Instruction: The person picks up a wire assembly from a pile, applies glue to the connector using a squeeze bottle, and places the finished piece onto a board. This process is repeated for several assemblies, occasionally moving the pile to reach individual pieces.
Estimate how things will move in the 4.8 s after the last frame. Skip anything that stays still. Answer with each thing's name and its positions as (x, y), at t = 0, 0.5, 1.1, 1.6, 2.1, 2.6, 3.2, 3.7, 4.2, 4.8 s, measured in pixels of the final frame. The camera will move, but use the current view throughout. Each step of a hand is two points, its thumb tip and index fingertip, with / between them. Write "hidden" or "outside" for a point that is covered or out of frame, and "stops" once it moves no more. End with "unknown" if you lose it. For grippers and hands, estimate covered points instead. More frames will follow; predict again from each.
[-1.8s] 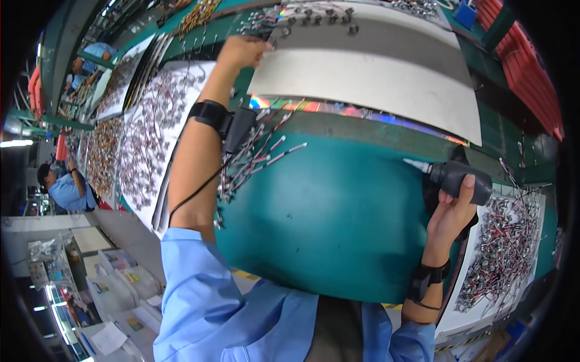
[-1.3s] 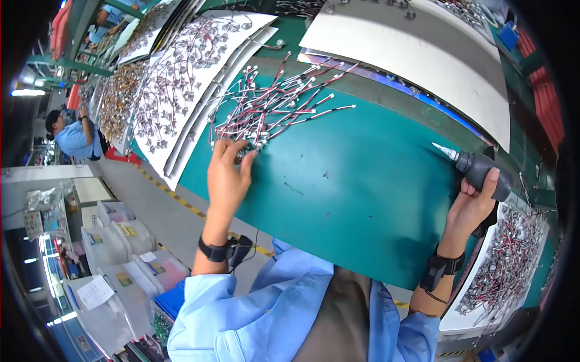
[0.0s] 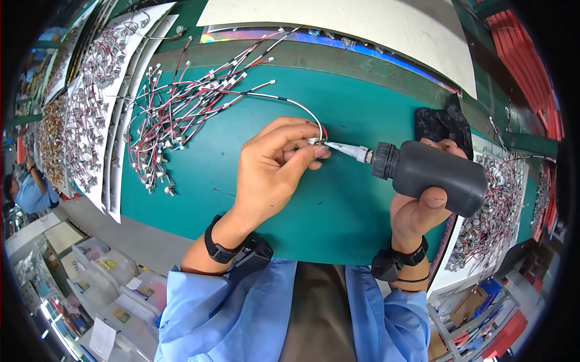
black glue squeeze bottle: (430, 174) (430, 174) (431, 174) (433, 173) (432, 165) (449, 130) (451, 129) (445, 128) (447, 135) (438, 162)
wire assembly with metal connector: (313, 118) (315, 119) (314, 118) (314, 118) (309, 114) outside outside hidden hidden hidden
wire assembly with metal connector: hidden hidden hidden hidden hidden hidden hidden (160, 166) (167, 134) (327, 104)
right hand: (437, 200)/(452, 139) (432, 198)/(451, 137) (434, 196)/(452, 139) (435, 195)/(454, 140) (437, 184)/(452, 133) (462, 126)/(455, 121) (466, 122)/(456, 124) (467, 126)/(452, 127) (467, 135)/(451, 129) (446, 175)/(455, 130)

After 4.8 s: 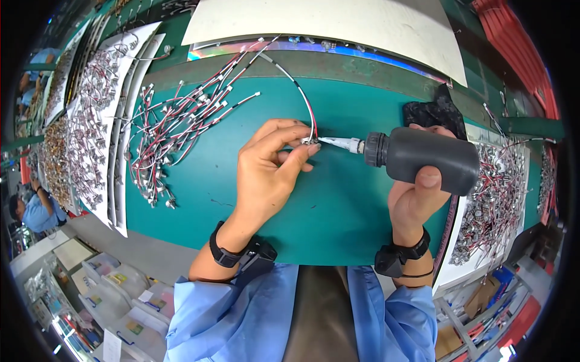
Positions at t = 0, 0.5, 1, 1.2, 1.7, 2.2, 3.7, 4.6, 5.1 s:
black glue squeeze bottle: (424, 157) (420, 164) (421, 164) (421, 164) (421, 164) (422, 157) (438, 122) (433, 122) (442, 122)
pile of red and white wire assemblies: (177, 127) (177, 127) (177, 127) (177, 127) (177, 127) (177, 127) (177, 127) (220, 136) (223, 141)
wire assembly with metal connector: hidden hidden hidden hidden hidden hidden hidden (143, 141) (150, 132)
left hand: (309, 148)/(311, 134) (313, 152)/(312, 136) (311, 151)/(310, 135) (311, 151)/(310, 135) (310, 153)/(312, 138) (310, 151)/(309, 135) (157, 187)/(154, 182) (228, 161)/(202, 143) (144, 142)/(142, 134)
right hand: (431, 171)/(441, 122) (422, 188)/(443, 128) (423, 185)/(444, 129) unknown

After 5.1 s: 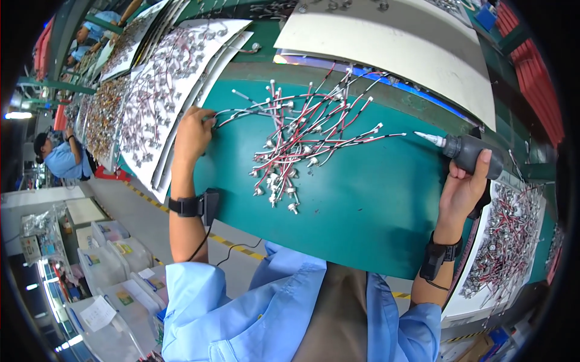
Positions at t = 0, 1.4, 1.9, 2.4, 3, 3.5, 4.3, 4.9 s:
black glue squeeze bottle: (469, 154) (467, 163) (454, 183) (451, 182) (452, 182) (454, 182) (468, 159) (467, 157)
wire assembly with metal connector: (222, 113) (376, 118) (373, 128) (375, 128) (374, 129) (374, 129) (281, 32) (302, 4)
left hand: (212, 121)/(211, 114) (364, 151)/(367, 140) (362, 163)/(367, 148) (364, 164)/(369, 149) (361, 163)/(368, 149) (362, 163)/(367, 150) (275, 63)/(272, 48) (308, 10)/(304, 7)
right hand: (489, 153)/(477, 148) (488, 167)/(475, 145) (461, 199)/(470, 158) (453, 198)/(469, 157) (454, 197)/(471, 157) (453, 196)/(473, 159) (475, 155)/(476, 148) (473, 152)/(476, 148)

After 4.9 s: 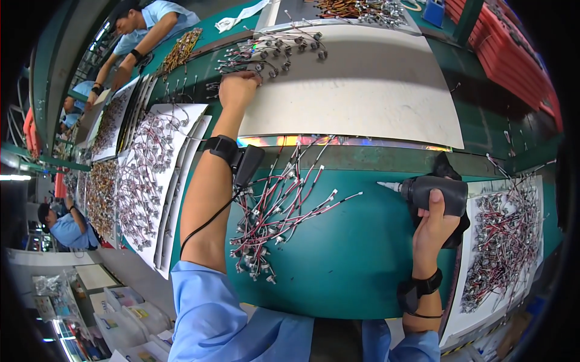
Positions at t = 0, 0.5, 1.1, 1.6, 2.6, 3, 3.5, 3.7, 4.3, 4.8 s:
black glue squeeze bottle: (433, 194) (435, 193) (426, 198) (434, 197) (411, 241) (411, 240) (411, 239) (411, 239) (410, 236) (434, 193)
wire assembly with metal connector: hidden hidden (236, 233) (140, 193) (324, 198) (325, 200) (325, 199) (324, 199) (323, 199) (315, 195)
left hand: (257, 80)/(253, 76) (216, 216)/(214, 208) (234, 235)/(234, 228) (146, 219)/(146, 205) (326, 227)/(328, 216) (326, 228)/(328, 217) (325, 228)/(327, 217) (325, 227)/(327, 216) (326, 229)/(326, 216) (321, 227)/(318, 214)
right hand: (438, 188)/(444, 178) (448, 185)/(441, 188) (439, 189)/(433, 193) (451, 191)/(439, 195) (411, 264)/(433, 205) unknown

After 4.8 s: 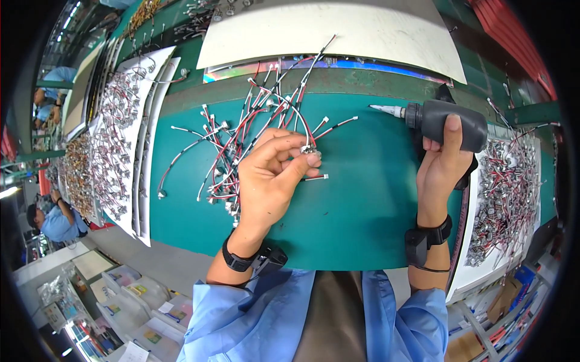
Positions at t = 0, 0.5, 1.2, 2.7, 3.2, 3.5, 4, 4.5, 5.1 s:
black glue squeeze bottle: (444, 123) (444, 123) (451, 123) (452, 123) (442, 155) (433, 170) stops
wire assembly with metal connector: (303, 120) outside hidden hidden hidden hidden hidden hidden hidden
wire assembly with metal connector: (176, 158) hidden hidden (201, 94) (312, 120) (322, 125) stops
left hand: (312, 160)/(308, 144) outside (248, 21)/(239, 8) (202, 126)/(213, 103) (316, 157)/(315, 139) (320, 162)/(322, 146) stops
right hand: (457, 116)/(447, 119) (457, 117)/(448, 120) (462, 116)/(454, 118) (470, 116)/(458, 120) (463, 170)/(460, 121) (448, 193)/(451, 131) (436, 193)/(447, 128) (436, 188)/(448, 127) unknown

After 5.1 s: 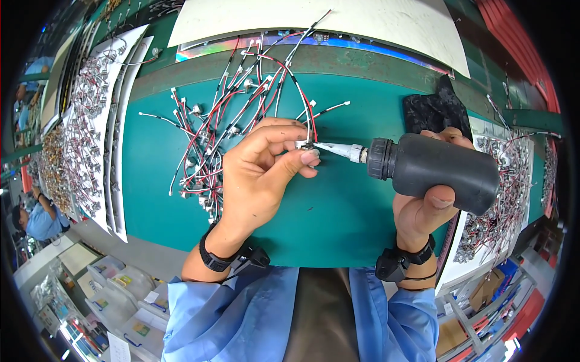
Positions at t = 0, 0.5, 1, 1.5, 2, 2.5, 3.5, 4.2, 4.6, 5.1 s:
black glue squeeze bottle: (437, 170) (438, 171) (432, 135) (446, 123) (447, 121) (448, 116) (437, 113) (443, 113) (442, 116) (440, 150)
wire assembly with metal connector: (308, 109) (308, 108) (298, 100) outside outside hidden hidden hidden hidden hidden
wire assembly with metal connector: (256, 175) (256, 175) (256, 175) (256, 175) (256, 175) (256, 175) (239, 177) (100, 132) (243, 149) (290, 107)
left hand: (306, 154)/(307, 135) (306, 154)/(307, 135) (299, 154)/(297, 129) outside outside (173, 185)/(163, 175) (195, 193)/(188, 189) (102, 133)/(100, 121) (228, 177)/(234, 154) (290, 155)/(290, 138)

